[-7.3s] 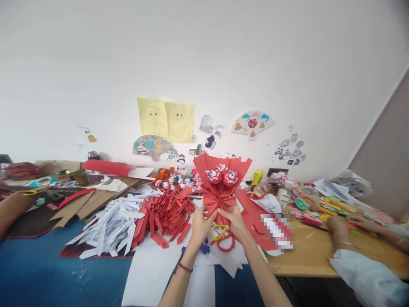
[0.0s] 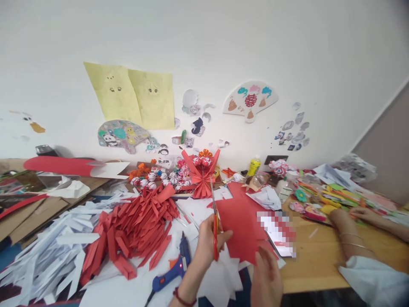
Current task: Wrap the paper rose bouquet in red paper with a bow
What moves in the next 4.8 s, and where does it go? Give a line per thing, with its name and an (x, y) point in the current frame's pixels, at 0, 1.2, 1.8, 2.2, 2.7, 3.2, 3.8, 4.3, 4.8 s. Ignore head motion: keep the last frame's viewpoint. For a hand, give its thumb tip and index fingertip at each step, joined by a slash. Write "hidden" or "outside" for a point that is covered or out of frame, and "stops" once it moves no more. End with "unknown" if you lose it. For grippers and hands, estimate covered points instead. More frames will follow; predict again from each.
scissors with red and yellow handles: (215, 220) (210, 233) (195, 224) (198, 220) (198, 218) (196, 234) (206, 239) (208, 237) (209, 236)
red paper sheet: hidden (247, 225) (232, 241) (233, 210) (214, 209) (228, 207) (229, 201) stops
left hand: (234, 230)/(221, 232) (220, 253)/(214, 231) (215, 224)/(208, 219) (217, 221)/(209, 220) (216, 209)/(207, 210) (210, 237)/(204, 233) (218, 244)/(208, 245) stops

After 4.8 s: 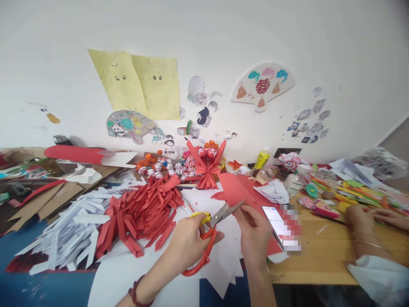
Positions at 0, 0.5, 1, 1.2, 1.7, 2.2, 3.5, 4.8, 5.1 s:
scissors with red and yellow handles: (212, 225) (213, 225) (213, 225) (214, 225) (203, 230) (205, 231) (209, 231) (187, 230) (175, 231)
red paper sheet: (233, 190) (235, 190) (236, 190) (236, 190) (243, 192) (245, 201) (250, 210) (217, 242) (220, 245)
left hand: (222, 233)/(206, 233) (223, 232)/(207, 235) (224, 234)/(208, 237) (219, 234)/(209, 233) (209, 241)/(203, 239) (213, 243)/(206, 239) (215, 245)/(204, 240) (198, 237)/(190, 240) (186, 236)/(180, 242)
right hand: (234, 207)/(234, 209) (236, 208)/(236, 208) (237, 208)/(236, 209) (238, 208)/(238, 209) (242, 203)/(245, 210) (236, 205)/(236, 208) (240, 209)/(237, 212) (215, 241)/(215, 227) (219, 232)/(223, 231)

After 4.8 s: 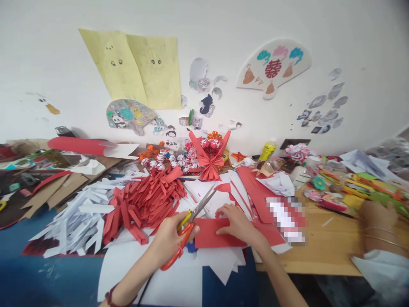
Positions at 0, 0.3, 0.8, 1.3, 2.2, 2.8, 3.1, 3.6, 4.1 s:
scissors with red and yellow handles: (189, 222) (177, 222) (200, 206) (179, 161) (163, 201) (175, 208) stops
red paper sheet: (219, 233) (223, 235) (238, 224) (208, 171) (203, 144) (190, 150) stops
left hand: (200, 229)/(192, 231) (188, 228)/(183, 233) (220, 223)/(205, 215) (204, 163)/(192, 163) (168, 211)/(166, 203) (183, 215)/(170, 218) (181, 216)/(168, 220) (180, 217)/(164, 221) (181, 218)/(161, 221)
right hand: (217, 232)/(217, 218) (222, 223)/(225, 223) (233, 200)/(235, 197) (226, 172)/(218, 169) (213, 149)/(220, 138) (201, 161)/(206, 149) (203, 161)/(208, 148) (202, 161)/(208, 151) (203, 161)/(207, 152)

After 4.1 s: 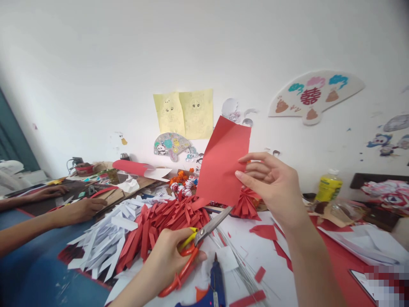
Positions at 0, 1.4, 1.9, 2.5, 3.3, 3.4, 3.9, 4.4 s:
scissors with red and yellow handles: (197, 238) (198, 238) (198, 238) (194, 236) (173, 193) (172, 193) (178, 187) (190, 220)
red paper sheet: (223, 162) (222, 163) (222, 164) (226, 161) (210, 171) (213, 167) (225, 160) (236, 158)
left hand: (205, 255)/(181, 252) (206, 254)/(182, 251) (205, 254)/(186, 255) (200, 249)/(190, 245) (195, 196)/(187, 197) (195, 194)/(187, 195) (198, 185)/(189, 190) (201, 222)/(193, 225)
right hand: (237, 172)/(242, 163) (235, 172)/(239, 164) (235, 173)/(239, 164) (238, 171)/(243, 162) (222, 180)/(231, 161) (221, 182)/(226, 171) (227, 179)/(232, 181) (233, 172)/(234, 175)

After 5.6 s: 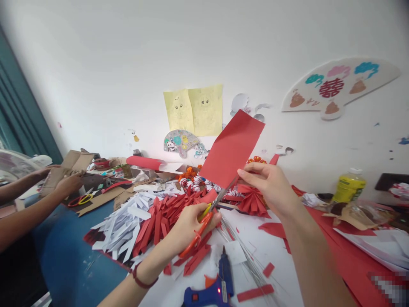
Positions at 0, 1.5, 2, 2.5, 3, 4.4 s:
red paper sheet: (231, 150) (233, 149) (235, 149) (235, 148) (234, 147) (248, 141)
left hand: (222, 219)/(207, 224) (222, 219)/(208, 225) (222, 218)/(208, 224) (221, 218)/(205, 224) (222, 218)/(205, 224) (214, 223)/(203, 224)
right hand: (236, 170)/(240, 175) (237, 169)/(240, 172) (238, 169)/(241, 172) (238, 168)/(241, 171) (240, 167)/(243, 169) (249, 160)/(251, 162)

